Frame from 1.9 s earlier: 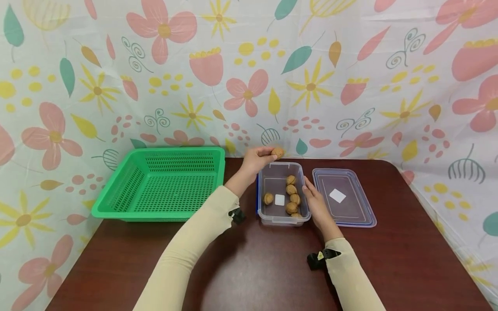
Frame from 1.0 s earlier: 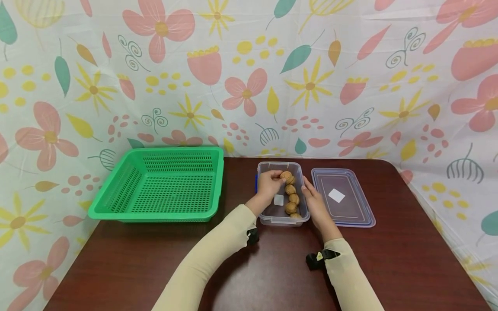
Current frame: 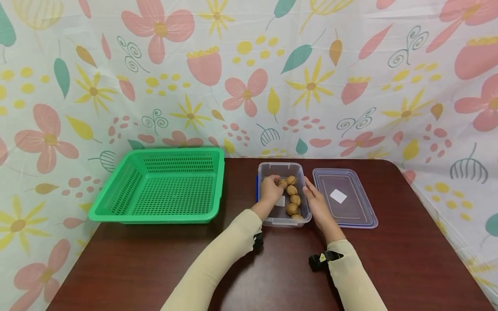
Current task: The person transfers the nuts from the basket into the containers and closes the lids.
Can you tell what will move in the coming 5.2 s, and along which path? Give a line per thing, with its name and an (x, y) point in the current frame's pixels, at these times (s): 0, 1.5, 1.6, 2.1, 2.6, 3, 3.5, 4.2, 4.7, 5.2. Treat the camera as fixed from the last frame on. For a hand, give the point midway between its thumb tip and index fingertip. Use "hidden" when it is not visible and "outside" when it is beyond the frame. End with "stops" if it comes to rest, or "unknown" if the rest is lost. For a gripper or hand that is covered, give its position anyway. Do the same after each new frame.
clear plastic lid with blue rim: (345, 198) (345, 198) (345, 198) (344, 198) (344, 198) (346, 192) (342, 176) (300, 164) (285, 158) (283, 155)
left hand: (290, 180) (348, 193) (352, 199) (341, 208) (341, 208) (345, 204) (339, 189) (292, 180) (270, 173) (267, 166)
right hand: (313, 181) (361, 182) (369, 186) (378, 198) (373, 199) (379, 194) (374, 180) (334, 167) (321, 163) (319, 157)

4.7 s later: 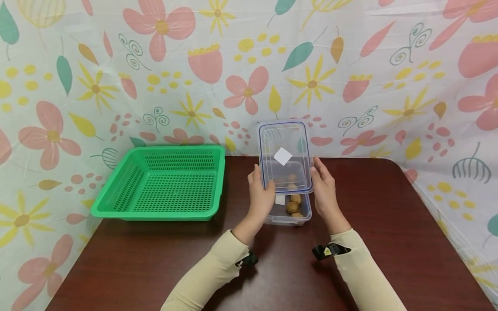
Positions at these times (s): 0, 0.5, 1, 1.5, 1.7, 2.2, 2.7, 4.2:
clear plastic lid with blue rim: (286, 156) (284, 153) (288, 157) (288, 171) (289, 172) (289, 177) (286, 183) (284, 188)
left hand: (271, 171) (267, 164) (266, 160) (265, 164) (267, 166) (268, 173) (272, 173) (272, 181)
right hand: (322, 161) (320, 156) (326, 155) (320, 158) (320, 158) (321, 165) (316, 167) (311, 174)

